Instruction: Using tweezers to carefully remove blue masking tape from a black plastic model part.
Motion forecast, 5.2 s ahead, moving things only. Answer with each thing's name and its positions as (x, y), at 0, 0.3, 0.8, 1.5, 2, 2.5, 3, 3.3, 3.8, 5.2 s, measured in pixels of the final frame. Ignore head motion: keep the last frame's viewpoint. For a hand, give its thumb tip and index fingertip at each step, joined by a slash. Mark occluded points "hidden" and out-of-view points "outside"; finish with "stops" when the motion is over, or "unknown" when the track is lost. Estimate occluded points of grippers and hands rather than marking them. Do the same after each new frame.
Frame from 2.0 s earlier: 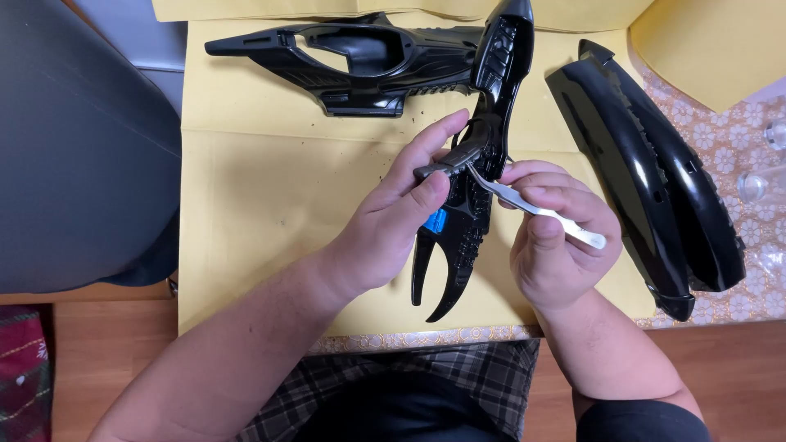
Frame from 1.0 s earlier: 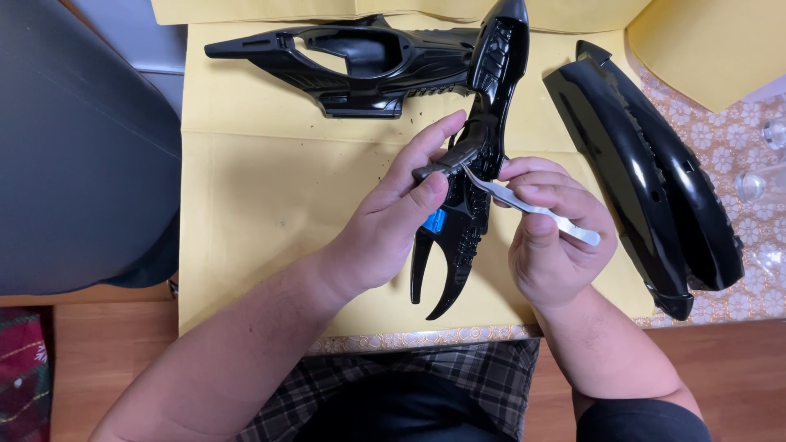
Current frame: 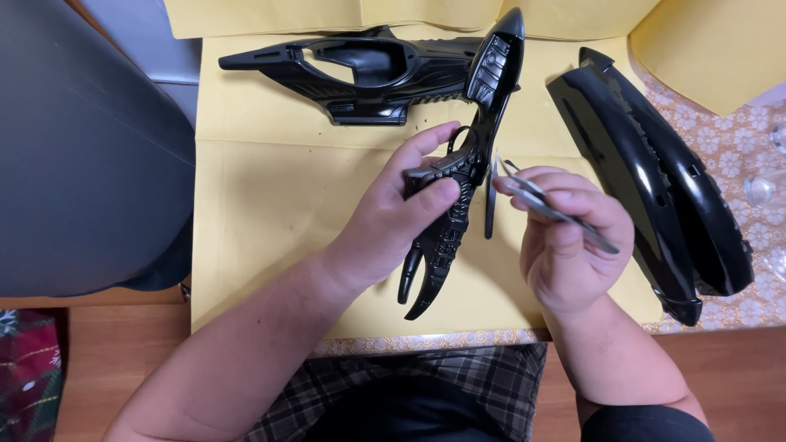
black forked model part with blue tape: (470, 162) (459, 162) (454, 157) (463, 152) (464, 149) (465, 152) (466, 152) (465, 153) (464, 153) (464, 161)
silver curved tweezers: (555, 211) (556, 225) (558, 227) (502, 237) (499, 235) (500, 234) (501, 237) (502, 234) (501, 235) (526, 232)
left hand: (455, 185)/(454, 126) (427, 142)/(457, 127) (425, 150)/(447, 116) (426, 163)/(444, 122) (430, 166)/(441, 120) (432, 168)/(444, 123) (430, 167)/(443, 123) (432, 168)/(444, 122) (431, 167)/(444, 122) (436, 152)/(457, 124)
right hand: (564, 229)/(553, 200) (534, 230)/(545, 203) (533, 227)/(536, 210) (485, 228)/(490, 218) (481, 226)/(484, 214) (481, 225)/(485, 217) (483, 230)/(487, 221) (483, 226)/(488, 217) (482, 229)/(485, 220) (512, 232)/(508, 219)

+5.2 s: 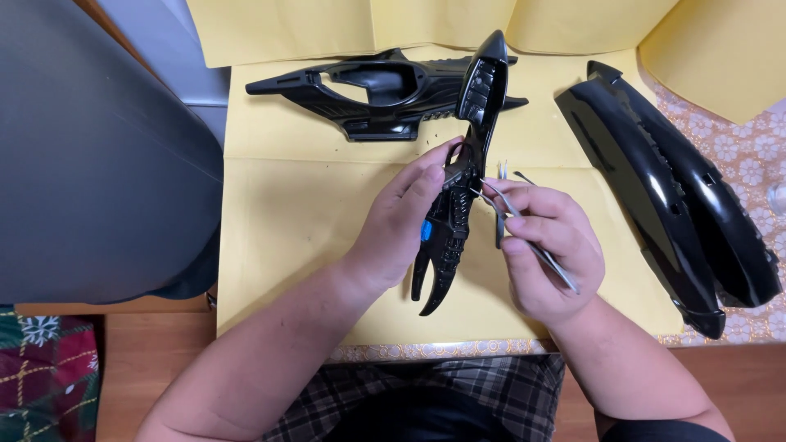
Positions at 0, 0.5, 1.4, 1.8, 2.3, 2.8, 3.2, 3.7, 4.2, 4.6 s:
silver curved tweezers: (527, 239) (519, 236) (513, 239) (513, 239) (515, 238) (512, 239) (516, 238) (511, 240) stops
right hand: (514, 240)/(510, 228) (504, 235)/(509, 221) (496, 232)/(499, 224) stops

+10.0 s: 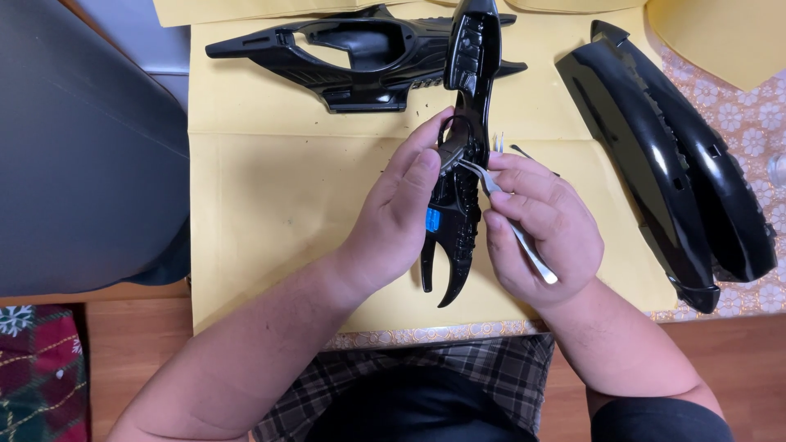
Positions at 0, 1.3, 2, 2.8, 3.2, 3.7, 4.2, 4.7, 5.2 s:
black forked model part with blue tape: (465, 145) (456, 141) (444, 147) (450, 142) (451, 141) (451, 141) (452, 143) (453, 146) (443, 148)
silver curved tweezers: (510, 217) (530, 232) (506, 216) (499, 216) (506, 212) (507, 211) (509, 211) (505, 217) (527, 215)
left hand: (432, 151)/(451, 113) (446, 158)/(453, 117) (429, 144)/(446, 109) (428, 160)/(439, 114) (430, 156)/(435, 106) (426, 157)/(437, 109) (428, 158)/(440, 110) stops
right hand: (495, 214)/(497, 200) (531, 252)/(517, 210) (491, 219)/(494, 198) (478, 211)/(477, 192) (489, 209)/(490, 190) (492, 211)/(490, 192) (491, 209)/(491, 191) (490, 212)/(487, 196) (525, 220)/(513, 191)

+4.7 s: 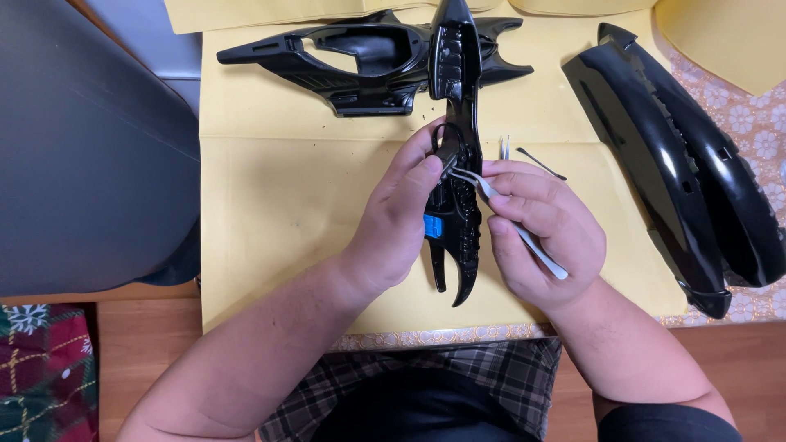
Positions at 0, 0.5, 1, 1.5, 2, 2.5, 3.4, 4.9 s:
black forked model part with blue tape: (458, 150) (448, 151) (438, 150) (447, 147) (459, 150) (457, 150) (455, 145) (422, 174)
silver curved tweezers: (510, 220) (532, 218) (538, 175) (574, 165) (605, 171) (596, 175) (559, 176) (494, 174)
left hand: (437, 165)/(452, 122) (437, 145)/(449, 117) (411, 136)/(441, 127) (421, 151)/(456, 102) (442, 160)/(461, 114) (443, 167)/(458, 118) (434, 161)/(441, 108) (410, 166)/(421, 162)
right hand: (495, 215)/(491, 199) (530, 223)/(517, 195) (528, 176)/(519, 157) (550, 154)/(557, 154) (613, 185)/(611, 157) (627, 165)/(592, 168) (566, 184)/(546, 171) (492, 171)/(485, 171)

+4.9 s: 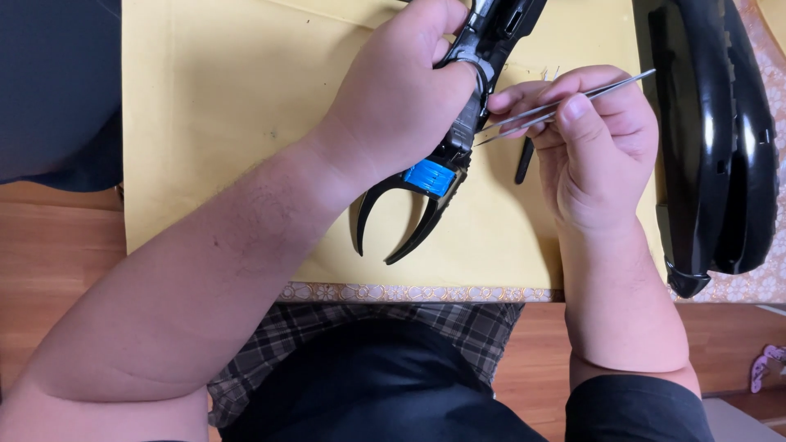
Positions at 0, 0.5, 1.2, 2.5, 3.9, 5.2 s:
black forked model part with blue tape: (470, 86) (470, 89) (473, 95) (477, 98) (477, 103) (478, 106)
silver curved tweezers: (565, 103) (563, 105) (561, 109) (559, 108) (552, 115) (546, 125)
left hand: (456, 70)/(473, 67) (455, 76)/(485, 68) (456, 81)/(466, 80) (457, 86)/(461, 81) (456, 91)/(450, 85) (457, 94)/(472, 84)
right hand: (567, 99)/(552, 97) (569, 99)/(550, 96) (559, 102)/(543, 102) (561, 101)/(543, 105) (552, 112)/(535, 116) (538, 124)/(519, 138)

